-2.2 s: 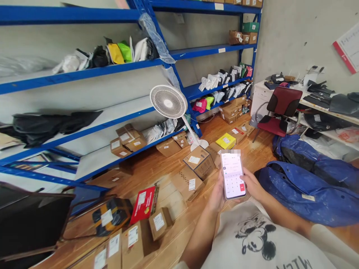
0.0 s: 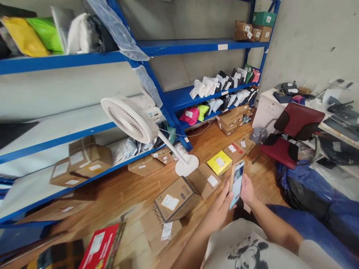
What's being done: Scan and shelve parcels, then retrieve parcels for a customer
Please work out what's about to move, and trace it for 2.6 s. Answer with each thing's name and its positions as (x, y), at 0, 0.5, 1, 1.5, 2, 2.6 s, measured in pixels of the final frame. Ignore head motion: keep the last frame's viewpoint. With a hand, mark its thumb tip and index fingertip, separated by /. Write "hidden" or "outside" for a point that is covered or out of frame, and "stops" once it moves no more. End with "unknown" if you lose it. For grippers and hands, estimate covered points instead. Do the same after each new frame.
smartphone: (237, 184) (231, 124) (239, 102) (241, 111) (229, 116) (219, 121)
left hand: (231, 193)/(232, 178) (229, 125)/(230, 123) (236, 100)/(236, 100) (212, 108)/(208, 108) (198, 111)/(197, 111) (204, 110)/(204, 107)
right hand: (241, 172)/(231, 178) (237, 116)/(228, 123) (244, 97)/(236, 103) (246, 106)/(242, 110) unknown

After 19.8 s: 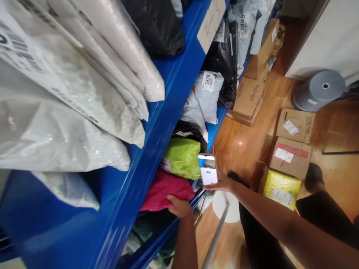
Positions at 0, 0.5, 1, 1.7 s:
smartphone: (208, 170) (283, 184) outside hidden
right hand: (202, 191)/(201, 176) (279, 199)/(275, 192) outside unknown

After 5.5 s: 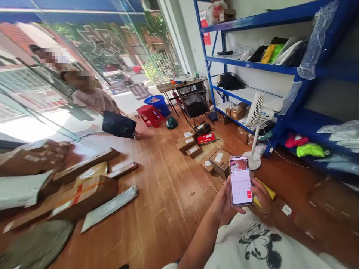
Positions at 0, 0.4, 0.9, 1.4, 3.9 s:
smartphone: (241, 181) (252, 186) (253, 183) (254, 180) (217, 218)
left hand: (229, 181)/(240, 169) (238, 187)/(246, 173) (240, 180)/(248, 170) (241, 179)/(248, 168) (198, 248)/(206, 203)
right hand: (250, 186)/(245, 184) (254, 176)/(250, 177) (259, 194)/(252, 184) (261, 197)/(259, 172) outside/(241, 249)

